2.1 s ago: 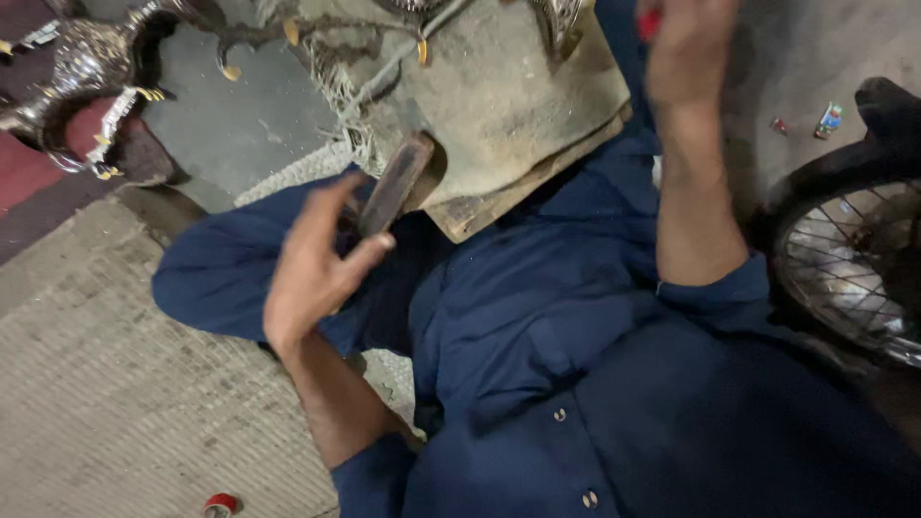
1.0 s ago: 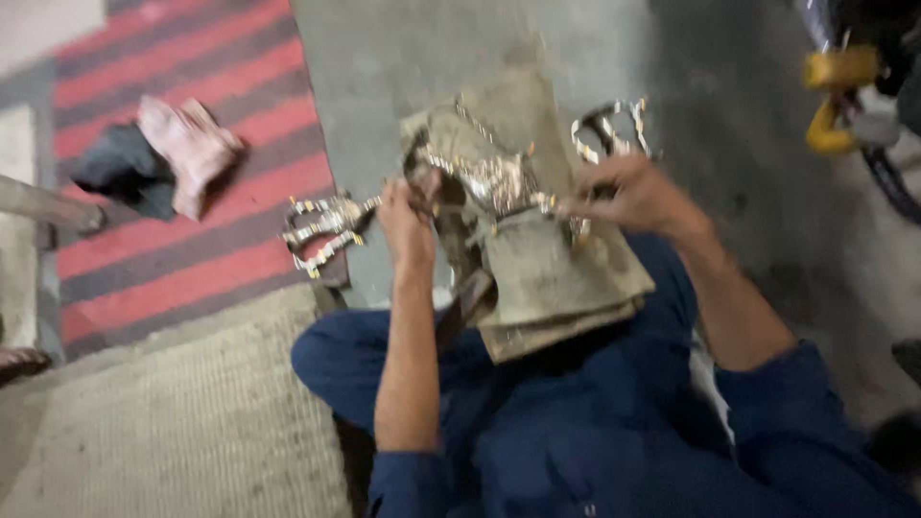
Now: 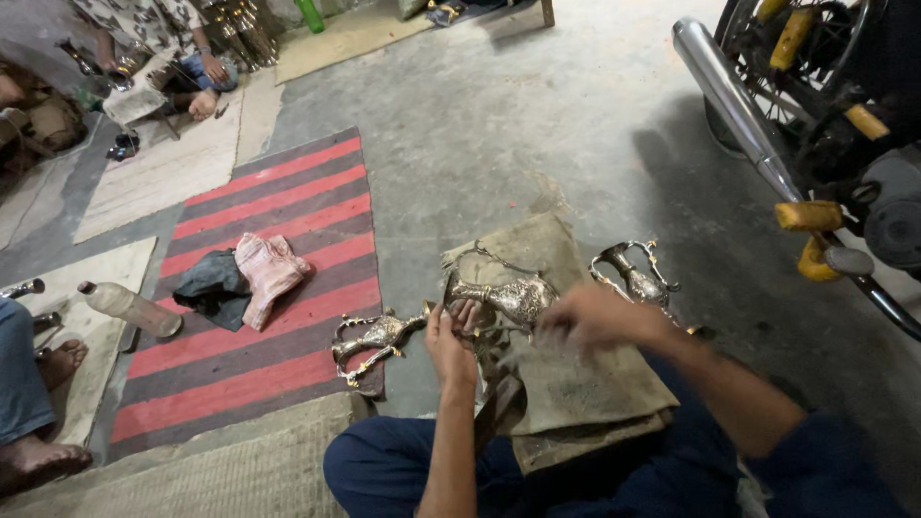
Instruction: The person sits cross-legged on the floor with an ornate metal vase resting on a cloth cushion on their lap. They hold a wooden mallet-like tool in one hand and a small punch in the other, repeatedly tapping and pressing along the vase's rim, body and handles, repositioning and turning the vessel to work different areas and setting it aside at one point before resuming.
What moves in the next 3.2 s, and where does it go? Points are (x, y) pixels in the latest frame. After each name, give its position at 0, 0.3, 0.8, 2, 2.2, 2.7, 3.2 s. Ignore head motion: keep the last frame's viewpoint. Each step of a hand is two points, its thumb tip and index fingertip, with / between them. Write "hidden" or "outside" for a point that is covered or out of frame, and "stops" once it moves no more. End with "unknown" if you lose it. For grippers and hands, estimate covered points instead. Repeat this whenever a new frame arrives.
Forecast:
ornate two-handled metal vase: (521, 301) (522, 303) (529, 312) (537, 316) (531, 325) (506, 321) (506, 322)
grey rope: (504, 331) (533, 335) hidden (560, 313) stops
left hand: (442, 309)/(444, 293) (444, 321)/(445, 303) (450, 320)/(454, 304) (547, 327)/(526, 286) (521, 316)/(497, 300) (490, 311)/(472, 313) (489, 311)/(474, 309)
right hand: (561, 342)/(542, 335) (577, 319)/(593, 306) (622, 410)/(617, 396) (583, 324)/(582, 312) (581, 332)/(581, 316) (585, 335)/(588, 311) (575, 335)/(574, 325)

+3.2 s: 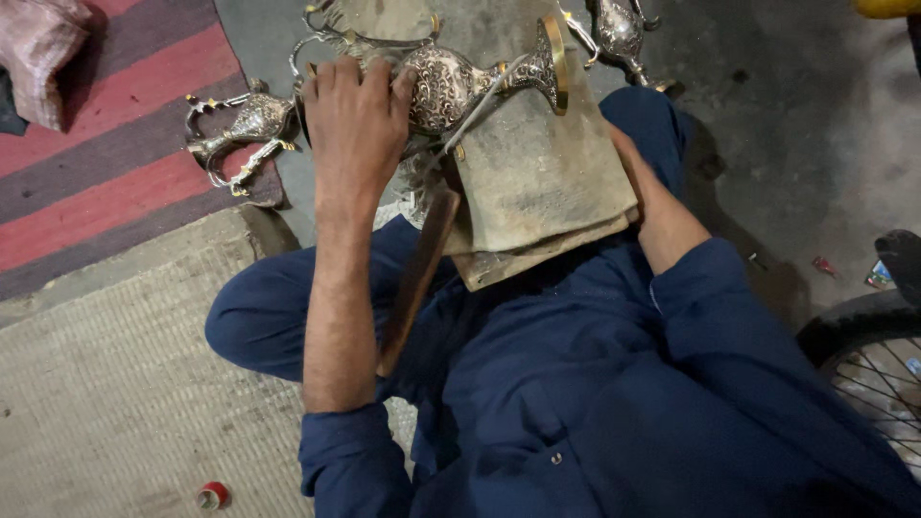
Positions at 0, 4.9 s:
wooden mallet stick: (417, 281) (325, 254)
frayed beige cloth cushion: (518, 144) (497, 219)
left hand: (409, 74)/(383, 71) (419, 204)/(421, 170)

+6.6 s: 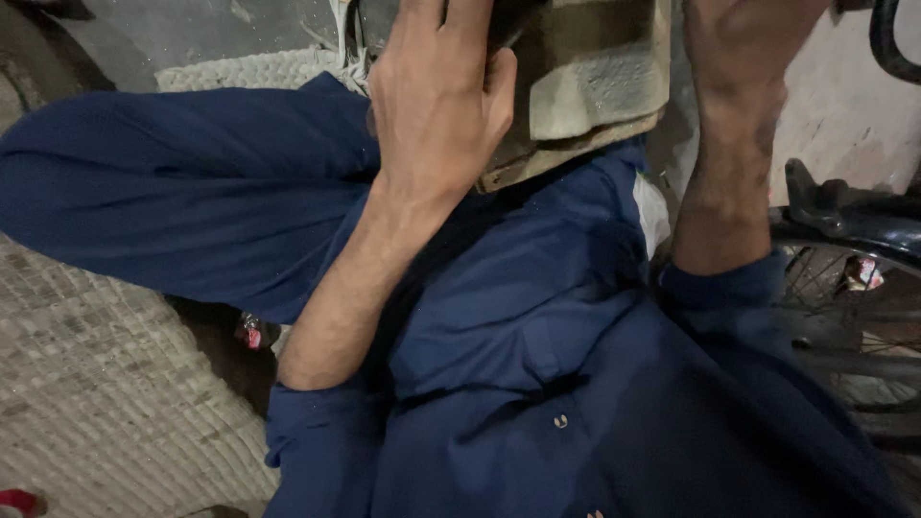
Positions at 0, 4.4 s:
wooden mallet stick: (507, 22) (404, 173)
left hand: (487, 49)/outside (355, 36)/outside

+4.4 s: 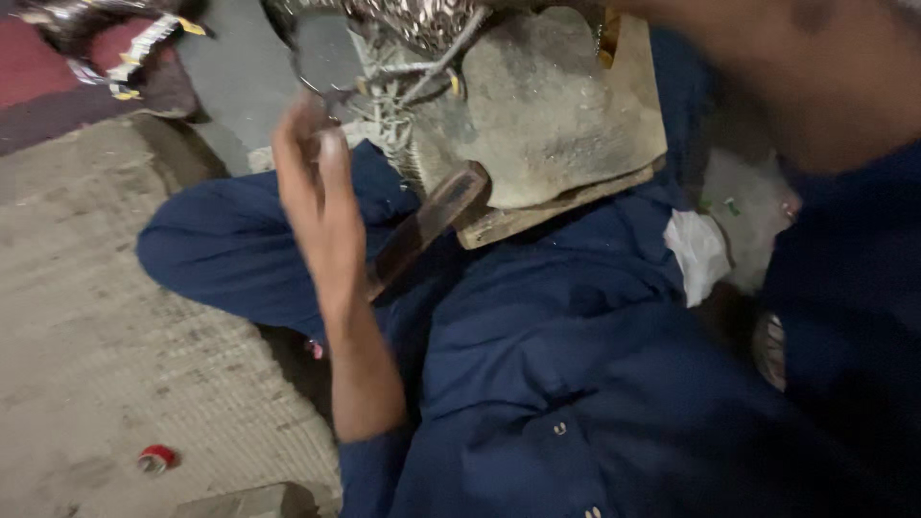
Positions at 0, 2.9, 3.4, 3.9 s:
grey rope: (439, 65) outside outside outside
frayed beige cloth cushion: (540, 108) outside outside (554, 76)
left hand: (344, 150)/(313, 111) outside outside outside

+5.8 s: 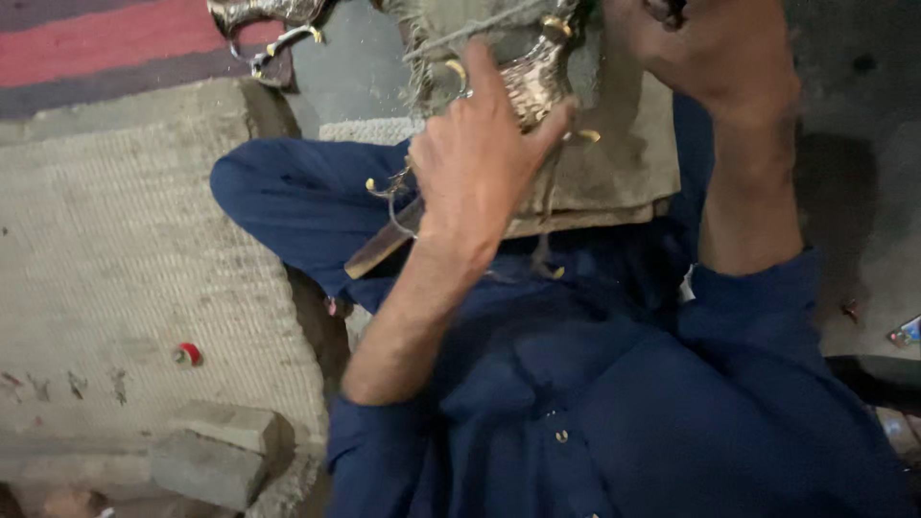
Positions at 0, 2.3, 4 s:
ornate two-handled metal vase: (532, 86) (510, 131) (510, 131)
grey rope: (482, 26) (477, 43) (550, 12)
frayed beige cloth cushion: (597, 129) (606, 115) outside
left hand: (567, 107)/(475, 55) outside/(397, 6) outside
right hand: (636, 11)/(653, 18) (601, 96)/(594, 75) (696, 149)/(686, 154)

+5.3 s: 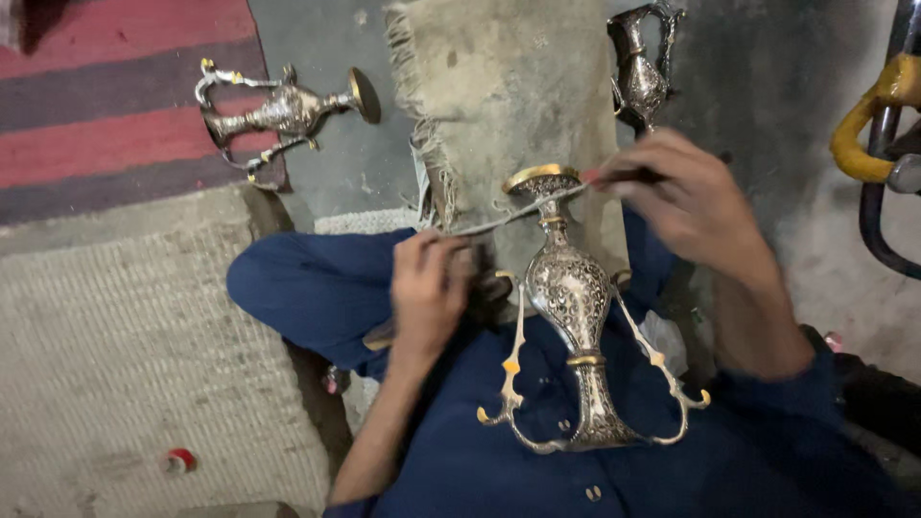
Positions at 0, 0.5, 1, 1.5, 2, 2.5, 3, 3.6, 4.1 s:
wooden mallet stick: (468, 299) (399, 281) (420, 241) (420, 230) (419, 238) (413, 242) (412, 236) (405, 232) (406, 226)
small metal punch: (622, 177) (519, 168) (505, 175) (507, 181) (509, 187) stops
grey rope: (518, 213) (483, 227) stops
left hand: (467, 258)/(456, 242) (419, 304)/(402, 283) (436, 282)/(408, 247) (424, 270)/(389, 216) (403, 261)/(390, 209) (406, 257)/(385, 204) (401, 256)/(389, 200) (393, 246)/(383, 196) (388, 228)/(393, 183)
right hand: (625, 194)/(617, 175) (502, 194)/(486, 177) (502, 191)/(482, 171) (503, 196)/(482, 179) (507, 201)/(485, 183) (505, 203)/(486, 188) (507, 202)/(486, 182) (509, 199)/(485, 185) (511, 197)/(486, 178)

